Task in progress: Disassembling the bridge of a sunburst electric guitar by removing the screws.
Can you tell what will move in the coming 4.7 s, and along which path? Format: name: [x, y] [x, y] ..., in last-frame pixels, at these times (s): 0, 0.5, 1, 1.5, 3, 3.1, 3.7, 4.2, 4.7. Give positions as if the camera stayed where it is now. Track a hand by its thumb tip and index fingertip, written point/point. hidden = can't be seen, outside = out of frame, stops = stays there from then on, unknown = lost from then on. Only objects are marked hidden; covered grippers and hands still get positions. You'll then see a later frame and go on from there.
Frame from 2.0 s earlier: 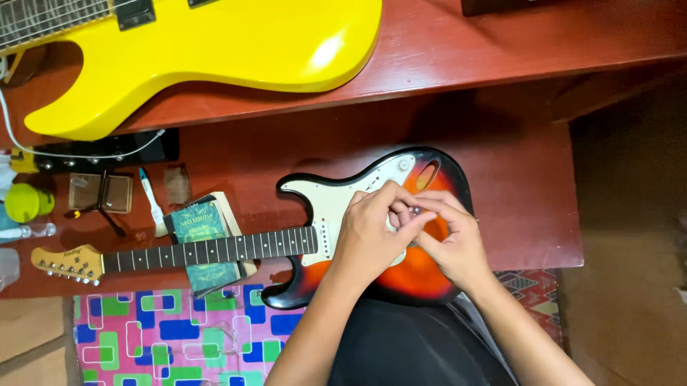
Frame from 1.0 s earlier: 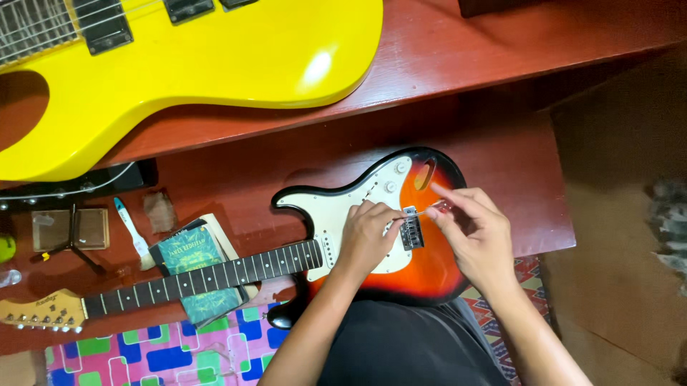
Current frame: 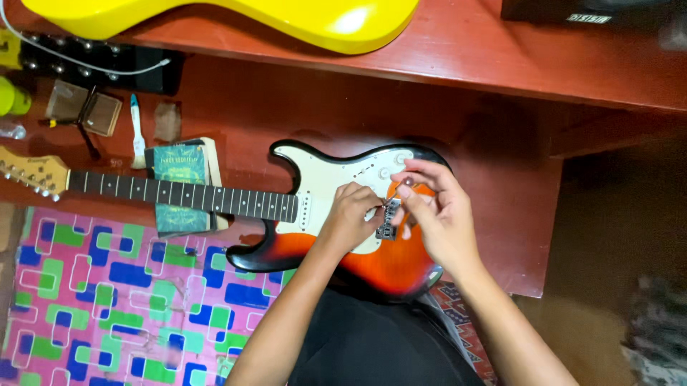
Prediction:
red-handled screwdriver: [401, 187] [414, 185] [409, 194] [201, 271] outside outside outside [41, 374] [265, 351]
small metal bridge screw: [384, 203] [387, 204] [375, 218] [207, 297] hidden hidden hidden hidden hidden
left hand: [382, 212]/[383, 206] [385, 211]/[385, 208] [374, 228]/[376, 222] [208, 303]/[207, 302] outside outside outside [50, 318]/[46, 327] [261, 289]/[268, 290]
right hand: [404, 189]/[408, 165] [413, 182]/[411, 162] [409, 188]/[411, 166] [210, 251]/[215, 241] outside outside outside [34, 370]/[52, 360] [260, 357]/[271, 342]

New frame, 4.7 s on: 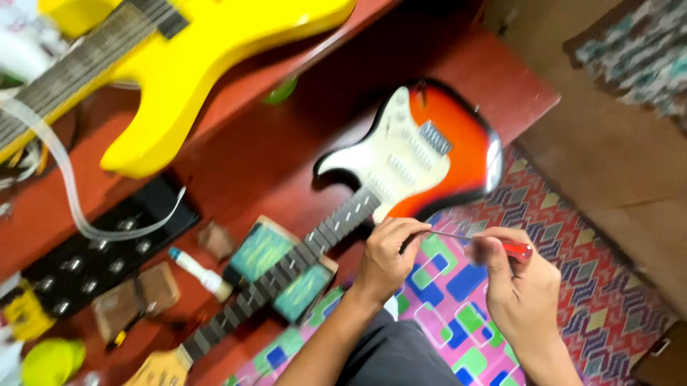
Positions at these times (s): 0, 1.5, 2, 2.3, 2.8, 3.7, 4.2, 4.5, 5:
red-handled screwdriver: [485, 242] [466, 131] [466, 134] [469, 132] [455, 124] [469, 123] [454, 116] stops
left hand: [422, 235]/[428, 227] [435, 156]/[437, 153] [433, 158]/[435, 155] [432, 158]/[436, 156] [432, 159]/[433, 158] [476, 109]/[478, 92] [469, 104]/[458, 95] [467, 107]/[451, 88] [470, 103]/[464, 94]
right hand: [490, 241]/[478, 240] [466, 133]/[461, 136] [467, 135]/[464, 139] [469, 131]/[464, 136] [453, 126]/[449, 132] [457, 147]/[448, 127] [449, 135]/[441, 126] [456, 132]/[439, 118] [453, 132]/[435, 119]

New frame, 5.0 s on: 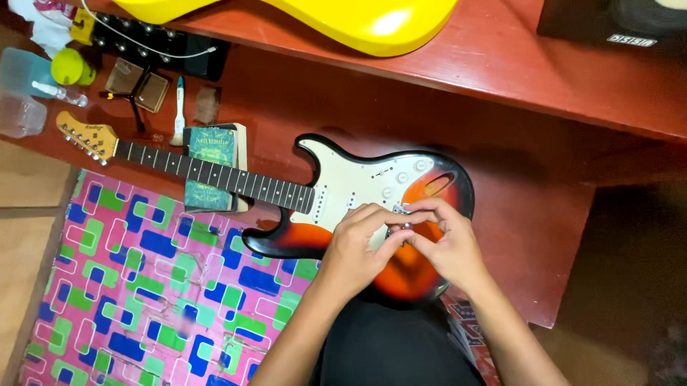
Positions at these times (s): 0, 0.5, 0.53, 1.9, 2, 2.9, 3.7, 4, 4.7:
right hand: [402, 234]/[403, 209] [406, 233]/[415, 207] [406, 234]/[413, 210] [404, 235]/[406, 213] [401, 235]/[409, 209] [408, 235]/[404, 206] [411, 236]/[411, 209] [396, 235]/[397, 224] [407, 236]/[409, 216]

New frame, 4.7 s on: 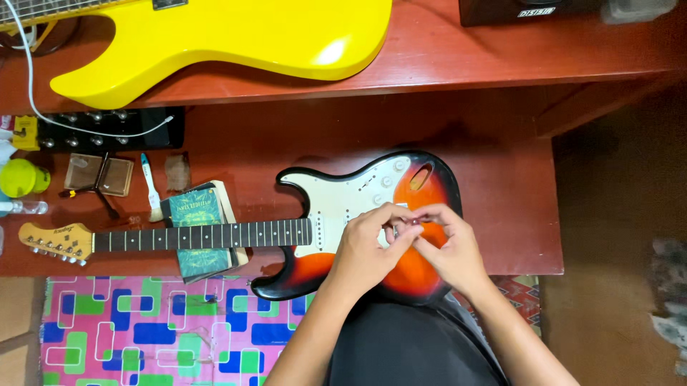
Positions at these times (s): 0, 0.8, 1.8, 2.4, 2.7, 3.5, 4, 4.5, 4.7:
red-handled screwdriver: [413, 222] [406, 229] [408, 222] [417, 223] [402, 226] [402, 229] [391, 237] [411, 231] [406, 238]
left hand: [416, 233]/[418, 221] [411, 236]/[408, 221] [399, 235]/[404, 232] [390, 237]/[394, 231] [399, 231]/[410, 216] [410, 233]/[411, 223] [412, 234]/[418, 224] [416, 242]/[427, 229] [412, 241]/[414, 231]
right hand: [413, 235]/[408, 216] [409, 237]/[406, 221] [410, 229]/[405, 212] [414, 231]/[415, 211] [412, 234]/[413, 219] [402, 248]/[404, 231] [396, 242]/[402, 240] stops

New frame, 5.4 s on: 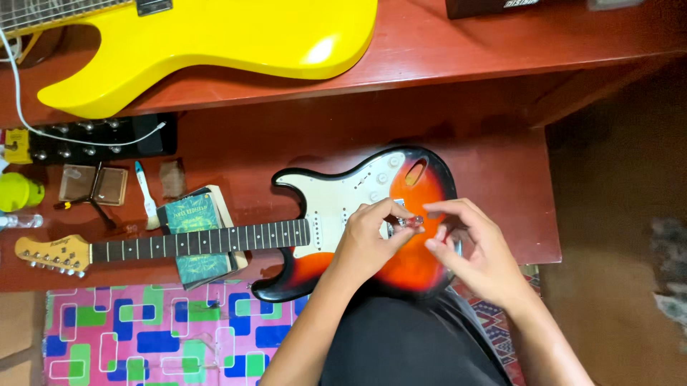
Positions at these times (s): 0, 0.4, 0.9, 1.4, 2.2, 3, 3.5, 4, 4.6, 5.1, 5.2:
red-handled screwdriver: [411, 223] [401, 216] [414, 219] [423, 227] [423, 205] [426, 216] [453, 235] [153, 363] outside [40, 265] [15, 279]
small metal bridge screw: hidden hidden [391, 229] [392, 228] [391, 227] [391, 234] [374, 267] [121, 374] outside hidden hidden
left hand: [413, 231]/[414, 217] [403, 226]/[408, 220] [389, 236]/[393, 229] [387, 230]/[392, 228] [390, 234]/[390, 230] [393, 235]/[392, 233] [372, 271]/[369, 269] [117, 381]/[120, 382] outside outside outside
right hand: [427, 249]/[424, 205] [399, 221]/[402, 204] [424, 220]/[421, 202] [424, 225]/[433, 218] [420, 198]/[424, 183] [427, 207]/[423, 194] [469, 185]/[459, 190] [142, 378]/[155, 381] outside outside/[13, 252] outside

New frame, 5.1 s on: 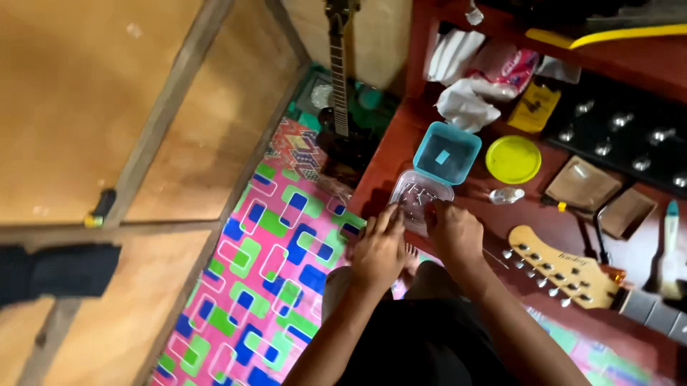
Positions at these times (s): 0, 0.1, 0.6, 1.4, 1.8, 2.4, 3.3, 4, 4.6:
red-handled screwdriver: [488, 253] [487, 266] [568, 358] outside outside outside hidden outside outside
left hand: [400, 234]/[401, 212] [397, 234]/[401, 207] [492, 318]/[519, 312] outside outside outside outside outside outside
right hand: [427, 219]/[437, 211] [431, 214]/[437, 204] [613, 362]/[582, 340] outside outside outside outside outside outside

